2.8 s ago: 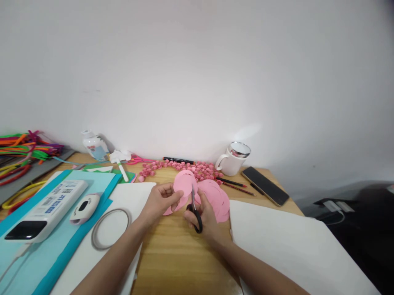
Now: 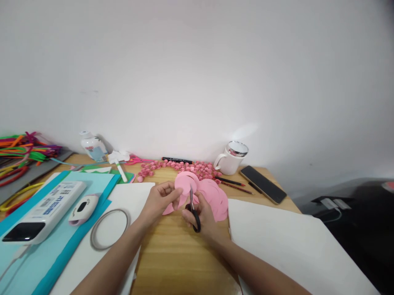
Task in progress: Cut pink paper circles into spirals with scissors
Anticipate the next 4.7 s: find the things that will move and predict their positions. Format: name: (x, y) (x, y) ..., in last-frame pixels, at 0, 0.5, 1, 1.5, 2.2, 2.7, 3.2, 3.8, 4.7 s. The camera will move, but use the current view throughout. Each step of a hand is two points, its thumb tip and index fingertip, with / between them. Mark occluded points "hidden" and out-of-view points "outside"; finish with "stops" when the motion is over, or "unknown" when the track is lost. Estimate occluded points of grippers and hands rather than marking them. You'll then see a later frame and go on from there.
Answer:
left hand: (185, 192)/(180, 198) (187, 196)/(184, 202) (187, 195)/(180, 203) (183, 187)/(178, 195) (189, 195)/(180, 206) (186, 193)/(179, 199) (188, 193)/(182, 206) (186, 193)/(181, 202) (188, 193)/(181, 209)
right hand: (179, 212)/(187, 196) (178, 219)/(186, 197) (179, 216)/(187, 200) (179, 213)/(188, 201) (179, 214)/(190, 207) (178, 213)/(189, 206) (178, 215)/(185, 205) (180, 212)/(187, 204) (177, 216)/(188, 201)

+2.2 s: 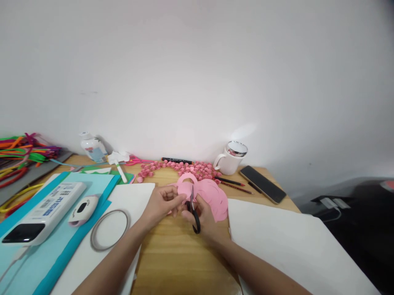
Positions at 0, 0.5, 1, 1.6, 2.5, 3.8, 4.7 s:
left hand: (188, 195)/(180, 206) (186, 193)/(179, 199) (188, 193)/(182, 206) (186, 193)/(181, 202) (188, 193)/(181, 209) (183, 189)/(181, 199) (182, 188)/(180, 197)

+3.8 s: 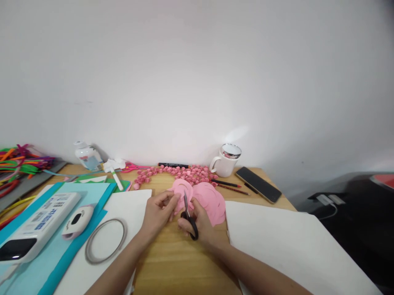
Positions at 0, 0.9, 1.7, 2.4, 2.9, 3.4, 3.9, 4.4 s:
black-handled scissors: hidden (188, 215) (188, 215) (204, 203) (178, 226) (176, 227) (175, 232) (203, 190)
pink paper circle: (182, 193) (180, 196) (181, 199) (179, 209) (180, 220) (176, 239) (179, 246) (199, 212)
left hand: (180, 194)/(178, 205) (178, 193)/(176, 202) (182, 196)/(179, 207) (177, 211)/(173, 214) (162, 206)/(167, 206) (165, 220)/(167, 212) (168, 206)/(160, 213) (162, 189)/(160, 195)

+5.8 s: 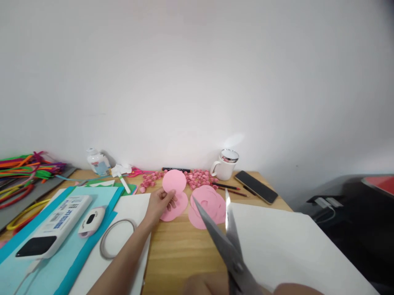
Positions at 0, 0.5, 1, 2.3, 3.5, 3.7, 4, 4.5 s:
black-handled scissors: (217, 203) (226, 208) (189, 213) (192, 209) stops
pink paper circle: (174, 183) (165, 177) (171, 177) (180, 185) (181, 186) (182, 186) (181, 185) (182, 188)
left hand: (177, 189)/(174, 197) (172, 186)/(172, 191) (176, 189)/(175, 192) (186, 198)/(180, 211) (188, 201)/(183, 211) (187, 200)/(181, 213) (187, 197)/(184, 208) (187, 200)/(180, 211)

